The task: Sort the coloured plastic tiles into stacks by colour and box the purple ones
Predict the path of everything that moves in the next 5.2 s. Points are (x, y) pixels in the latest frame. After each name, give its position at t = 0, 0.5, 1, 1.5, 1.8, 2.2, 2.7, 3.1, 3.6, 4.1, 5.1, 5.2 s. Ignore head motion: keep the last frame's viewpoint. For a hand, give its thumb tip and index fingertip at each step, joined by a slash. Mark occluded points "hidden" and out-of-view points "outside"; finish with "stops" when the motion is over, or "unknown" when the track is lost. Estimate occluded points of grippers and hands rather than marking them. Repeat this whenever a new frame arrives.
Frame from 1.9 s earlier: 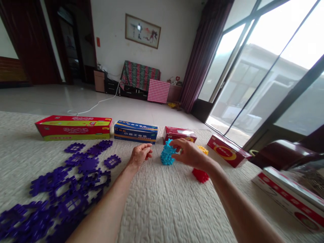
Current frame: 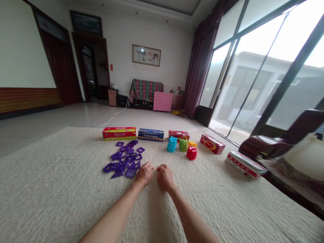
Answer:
pile of purple tiles: (125, 162) (125, 162) (125, 162) (128, 162) (131, 159) (142, 157) (148, 156) stops
left hand: (150, 170)/(155, 169) (146, 172)/(150, 174) (145, 169)/(150, 167) (113, 162)/(112, 158) (128, 162)/(127, 158) (137, 158)/(137, 156) (141, 149)/(143, 147) (129, 147)/(124, 144) (133, 152)/(132, 149) (143, 150)/(141, 148) (138, 146)/(139, 144) (139, 147)/(139, 145)
right hand: (161, 174)/(157, 171) (160, 172)/(157, 171) (159, 169)/(156, 169) (130, 178)/(136, 163) (131, 176)/(137, 162) (143, 168)/(147, 156) (152, 160)/(156, 152) (151, 160)/(154, 154) stops

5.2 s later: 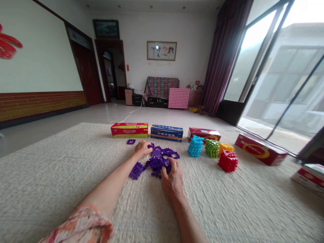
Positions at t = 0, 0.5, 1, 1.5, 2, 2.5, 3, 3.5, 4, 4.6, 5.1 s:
purple square window tile: (131, 142) (131, 142) (137, 144) (156, 150) hidden hidden hidden hidden hidden hidden hidden
left hand: (151, 148)/(151, 145) (157, 146)/(156, 143) (139, 146)/(142, 145) (159, 150)/(159, 148) (141, 172)/(144, 156) (137, 169)/(142, 159) (136, 170)/(141, 164) (132, 169)/(141, 166) (132, 169)/(140, 166) (154, 152)/(156, 148) (153, 150)/(153, 148)
right hand: (166, 167)/(168, 158) (163, 168)/(166, 157) (159, 172)/(161, 158) (163, 163)/(165, 154) (165, 159)/(167, 152) (168, 157)/(169, 152) (167, 158)/(168, 151) (167, 158)/(167, 152) (166, 158)/(167, 152) (172, 155)/(172, 151) (172, 156)/(173, 152)

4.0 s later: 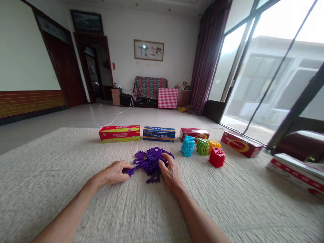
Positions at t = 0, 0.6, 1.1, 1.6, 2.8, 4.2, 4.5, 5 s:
pile of purple tiles: (152, 162) (155, 162) (157, 161) (156, 161) (154, 162) (150, 174) stops
left hand: (126, 176)/(134, 172) (149, 155)/(150, 151) (147, 153)/(147, 151) (150, 154)/(151, 152) (155, 149)/(157, 148) (155, 150)/(156, 153) (152, 147)/(154, 148) (152, 147)/(153, 147)
right hand: (161, 161)/(162, 155) (167, 157)/(167, 153) (167, 158)/(168, 153) (165, 158)/(165, 153) (164, 148)/(163, 143) (166, 149)/(162, 149) (161, 155)/(158, 156) (158, 162)/(155, 161)

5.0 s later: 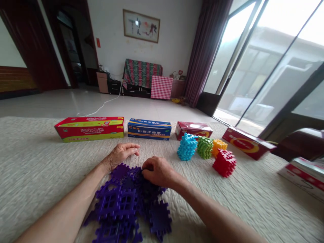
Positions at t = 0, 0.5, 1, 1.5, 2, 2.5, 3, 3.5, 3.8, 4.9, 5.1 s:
pile of purple tiles: (129, 202) (129, 202) (129, 202) (129, 202) (129, 202) (131, 210) (132, 210) (130, 213) stops
purple square tile with round hole: (145, 173) (158, 156) (164, 161) (162, 163) (166, 173) (166, 171) (167, 168) (166, 161) (163, 160) stops
purple square frame tile: hidden hidden hidden hidden hidden hidden hidden hidden hidden (154, 179) (152, 169)
left hand: (137, 150)/(140, 148) (137, 150)/(140, 148) (138, 150)/(140, 149) (139, 151)/(140, 149) (135, 148)/(137, 146) (129, 170)/(130, 164) (133, 165)/(134, 162) stops
right hand: (145, 172)/(142, 171) (161, 152)/(158, 152) (165, 163)/(159, 157) (164, 167)/(158, 160) (170, 179)/(163, 169) (169, 178)/(164, 172) (170, 176)/(165, 168) (168, 168)/(163, 161) (166, 165)/(161, 160) (158, 183)/(149, 177) (160, 171)/(154, 167)

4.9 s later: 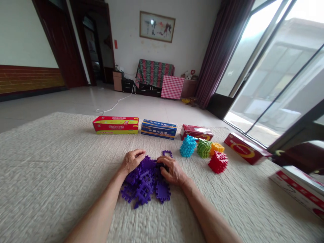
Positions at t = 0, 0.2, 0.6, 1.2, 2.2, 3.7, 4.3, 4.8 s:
purple square frame tile: (160, 166) (159, 159) (168, 160) (170, 165) (168, 152) (170, 160) (167, 153) (167, 152)
right hand: (163, 169)/(157, 164) (165, 161)/(161, 158) (172, 159)/(169, 157) (171, 169)/(170, 163) (173, 160)/(167, 151) (175, 159)/(172, 156) (174, 150)/(171, 147) (169, 158)/(165, 150)

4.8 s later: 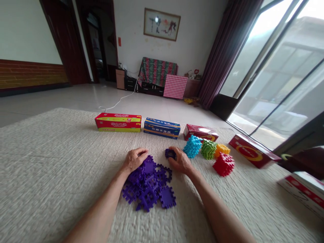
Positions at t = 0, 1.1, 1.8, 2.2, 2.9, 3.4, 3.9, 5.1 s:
purple square frame tile: (166, 174) (165, 173) (173, 171) (173, 170) (171, 152) stops
purple square tile with round hole: hidden hidden (160, 166) (160, 166) (160, 166) (160, 166) (161, 166) (171, 167)
right hand: (172, 159)/(169, 149) (170, 173)/(167, 172) (178, 179)/(173, 169) (177, 178)/(174, 169) (173, 157)/(171, 147) (168, 164)/(164, 159) (165, 164)/(165, 167) (176, 173)/(172, 166)

